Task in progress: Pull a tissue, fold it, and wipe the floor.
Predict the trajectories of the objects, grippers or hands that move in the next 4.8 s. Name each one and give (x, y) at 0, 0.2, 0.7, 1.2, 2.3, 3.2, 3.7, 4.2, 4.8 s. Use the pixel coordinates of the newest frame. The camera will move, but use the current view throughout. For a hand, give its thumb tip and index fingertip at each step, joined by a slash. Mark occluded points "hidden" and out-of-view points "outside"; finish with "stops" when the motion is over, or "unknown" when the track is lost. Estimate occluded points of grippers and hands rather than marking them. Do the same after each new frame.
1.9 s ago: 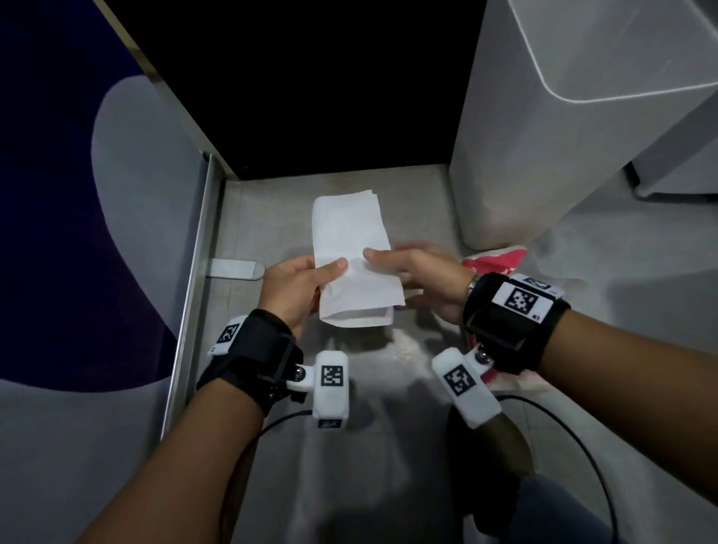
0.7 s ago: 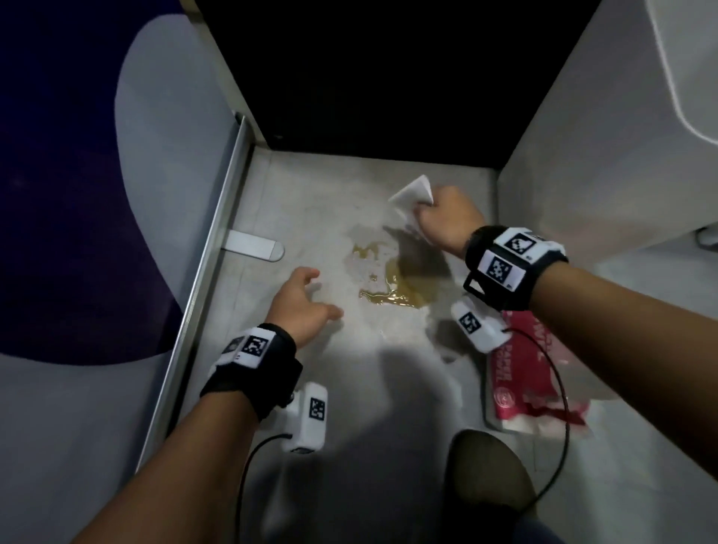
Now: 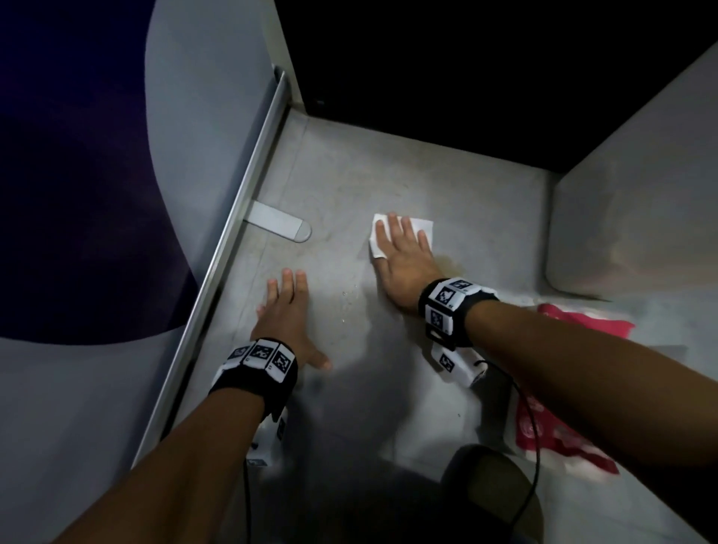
white paper tissue: (402, 232) (374, 255) (357, 297) (378, 302) (440, 278) (423, 310) (430, 303) (419, 279) (425, 276)
left hand: (328, 368)/(295, 272) (327, 372)/(296, 273) (287, 343)/(298, 274) (288, 340)/(298, 275) (294, 339)/(297, 275) (300, 341)/(299, 273) stops
right hand: (375, 255)/(379, 222) (354, 284)/(352, 246) (354, 333)/(331, 304) (393, 329)/(367, 325) (417, 305)/(415, 271) (397, 328)/(397, 303) (433, 274)/(434, 275) (416, 289)/(434, 283) (443, 281)/(433, 270)

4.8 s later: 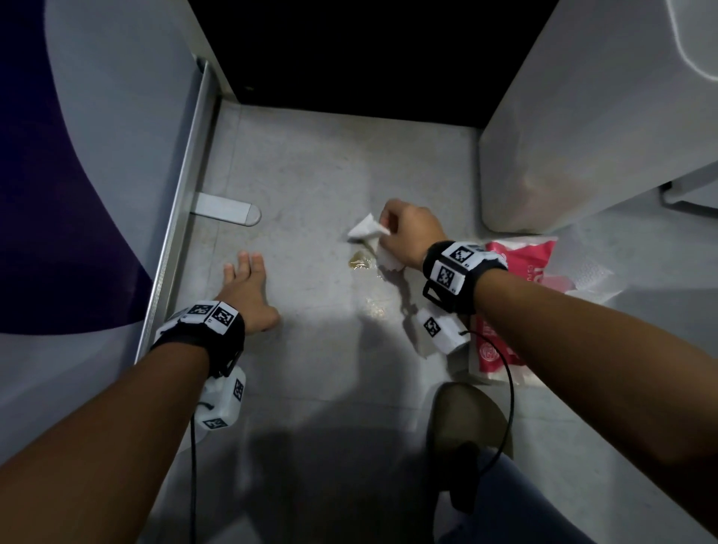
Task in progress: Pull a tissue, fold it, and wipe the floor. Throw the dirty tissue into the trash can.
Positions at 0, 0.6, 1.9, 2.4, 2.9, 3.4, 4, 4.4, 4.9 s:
white paper tissue: (374, 236) (388, 224) (372, 255) (373, 269) (375, 286) (362, 244) outside hidden hidden
left hand: (268, 322)/(255, 256) (267, 322)/(256, 255) (271, 323)/(254, 255) (272, 323)/(255, 255) (270, 323)/(255, 255) (269, 304)/(259, 275) (520, 102)/(536, 27) (715, 100)/outside (532, 260)/(543, 191)
right hand: (390, 237)/(380, 229) (401, 250)/(400, 225) (349, 295)/(349, 253) (356, 312)/(349, 271) (374, 318)/(350, 291) (363, 227)/(347, 207) outside outside (567, 277)/(598, 271)

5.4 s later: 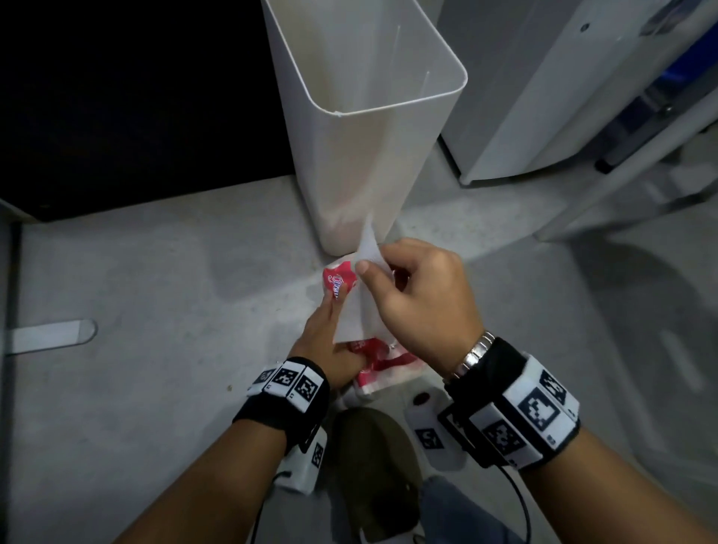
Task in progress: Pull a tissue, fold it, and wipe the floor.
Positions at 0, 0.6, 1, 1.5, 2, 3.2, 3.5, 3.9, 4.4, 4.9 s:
white paper tissue: (368, 275) (244, 280) (192, 345) (157, 351) (168, 355) (209, 378) (230, 395) (232, 267) (207, 291) (126, 323)
left hand: (376, 349)/(359, 313) (165, 280)/(187, 263) (149, 394)/(176, 332) (91, 362)/(105, 344) (47, 354)/(79, 347) (160, 371)/(178, 361) (197, 388)/(177, 351) (122, 434)/(100, 401) (137, 466)/(76, 407) (95, 457)/(71, 408)
right hand: (362, 259)/(391, 291) (254, 282)/(248, 292) (179, 304)/(175, 301) (188, 350)/(182, 322) (246, 296)/(225, 303) (231, 335)/(207, 337) (209, 369)/(200, 378) (247, 279)/(235, 261) (184, 323)/(183, 293) (104, 363)/(95, 332)

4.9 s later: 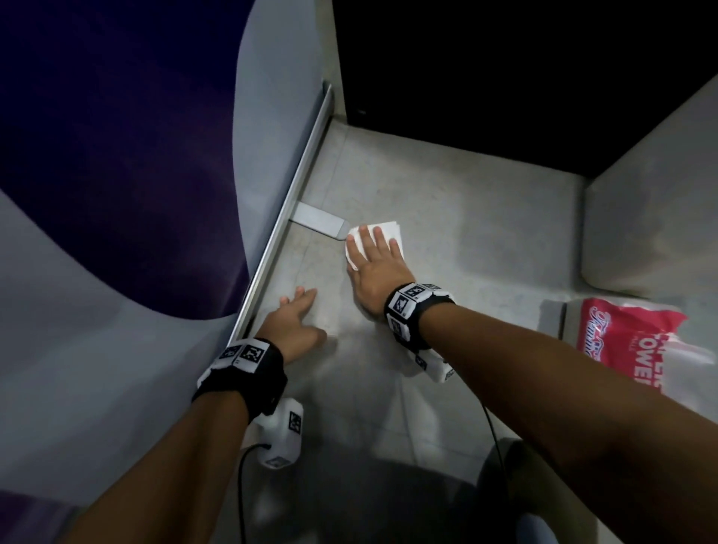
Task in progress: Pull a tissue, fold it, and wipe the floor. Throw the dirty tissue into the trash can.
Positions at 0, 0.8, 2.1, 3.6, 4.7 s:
white paper tissue: (375, 242) (460, 319) (345, 336) (467, 384) (564, 301)
left hand: (321, 336)/(314, 287) (347, 298)/(364, 296) (280, 302)/(303, 287) (436, 299)/(453, 314) (508, 283)/(533, 280)
right hand: (350, 266)/(350, 236) (446, 347)/(433, 315) (316, 368)/(317, 329) (464, 356)/(458, 375) (615, 306)/(590, 286)

